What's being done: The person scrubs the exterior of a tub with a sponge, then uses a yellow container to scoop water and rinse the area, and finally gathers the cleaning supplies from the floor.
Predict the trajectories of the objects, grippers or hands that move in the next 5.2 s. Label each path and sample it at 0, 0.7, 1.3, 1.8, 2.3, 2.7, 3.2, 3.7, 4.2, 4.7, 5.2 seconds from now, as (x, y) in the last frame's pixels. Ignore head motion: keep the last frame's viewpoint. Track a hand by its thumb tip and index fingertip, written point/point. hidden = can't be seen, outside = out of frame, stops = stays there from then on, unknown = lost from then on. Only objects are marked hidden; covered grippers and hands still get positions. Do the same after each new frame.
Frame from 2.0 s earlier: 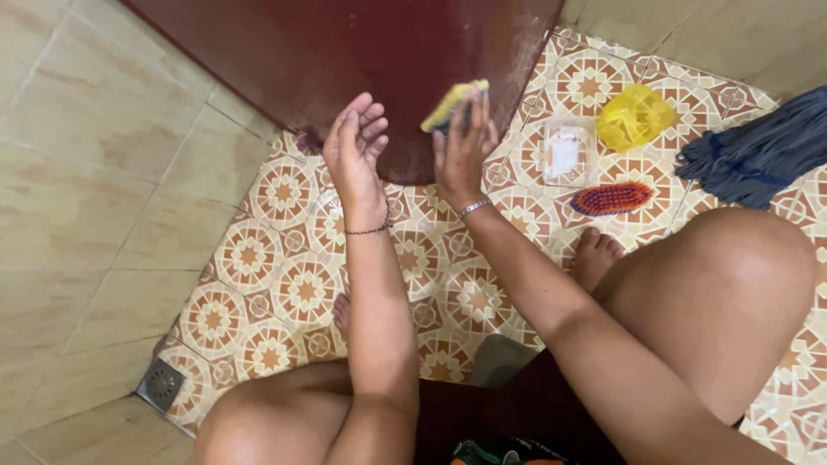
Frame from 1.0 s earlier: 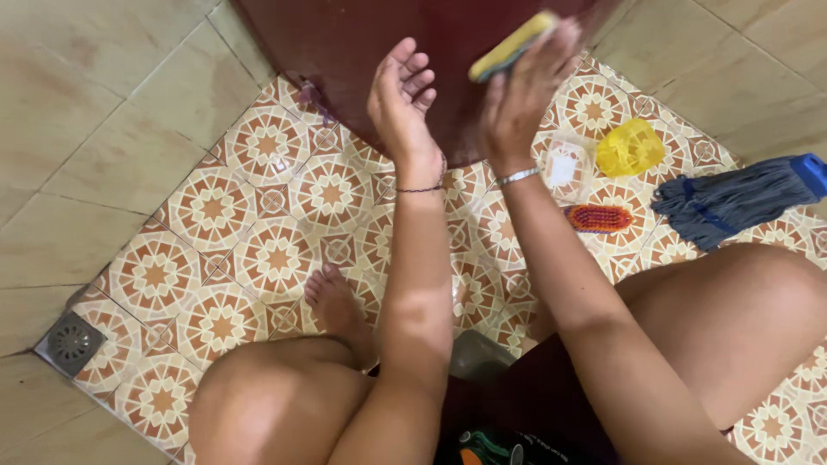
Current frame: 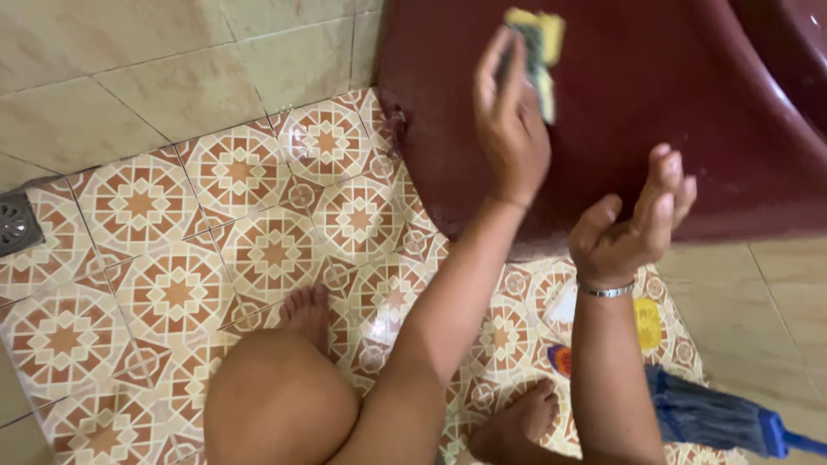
yellow and green sponge: (535, 58) (603, 61) outside (591, 102) (481, 149) (433, 170) (647, 114) (558, 289) (543, 314) (586, 303) (584, 279)
left hand: (526, 81)/(520, 42) (606, 112)/(587, 38) outside (586, 128)/(588, 69) outside (439, 169)/(423, 156) (664, 162)/(672, 97) (534, 292)/(569, 274) (501, 304)/(498, 290) (476, 300)/(476, 294) (484, 282)/(487, 277)
right hand: (622, 198)/(667, 194) (617, 199)/(630, 191) (600, 200)/(616, 189) (611, 244)/(657, 231) (586, 228)/(620, 218) (593, 228)/(615, 218) (596, 288)/(623, 283) (547, 300)/(546, 288) (562, 320)/(556, 317) (572, 312)/(584, 296) (579, 287)/(586, 282)

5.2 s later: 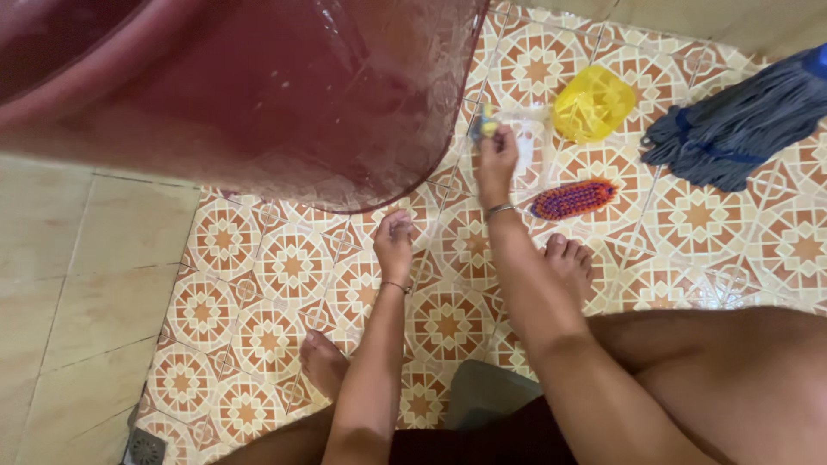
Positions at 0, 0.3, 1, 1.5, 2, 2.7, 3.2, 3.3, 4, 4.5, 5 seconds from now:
yellow and green sponge: (485, 125) (424, 24) (306, 64) (405, 111) (509, 146) (519, 122) outside outside outside outside outside
clear plastic tray: (519, 150) (519, 150) (519, 150) (519, 150) (517, 150) (524, 127) outside outside outside outside outside
left hand: (403, 221)/(405, 212) (357, 210)/(358, 198) (237, 195)/(230, 181) (307, 210)/(310, 199) (434, 197)/(434, 191) (489, 162)/(488, 154) outside outside outside outside (673, 188)/(677, 175)
right hand: (486, 137)/(489, 126) (425, 70)/(431, 26) (300, 94)/(331, 35) (414, 123)/(414, 102) (530, 164)/(529, 144) (563, 151)/(575, 144) outside outside outside outside outside

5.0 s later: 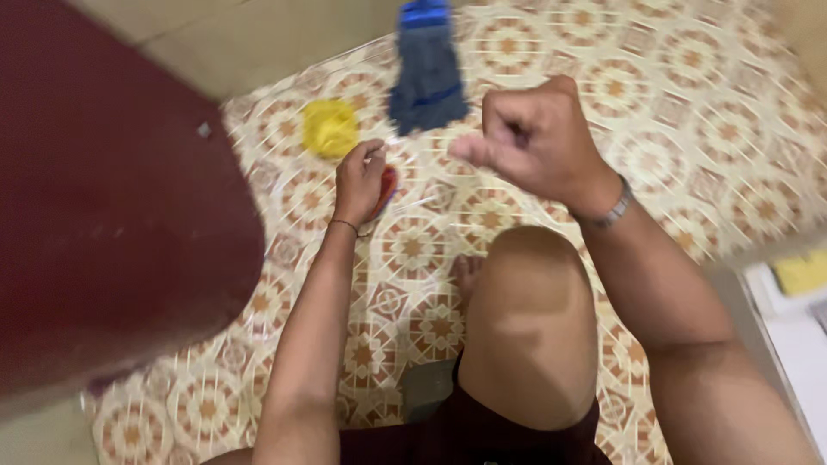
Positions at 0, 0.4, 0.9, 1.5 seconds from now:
red and purple scrub brush: (385, 189) (385, 189) (376, 186) (379, 207)
left hand: (380, 158)/(380, 148) (307, 220)/(306, 215) (378, 195)/(355, 176) (381, 225)/(358, 205)
right hand: (459, 153)/(523, 153) (280, 247)/(373, 229) (294, 168)/(360, 165) (286, 256)/(362, 226)

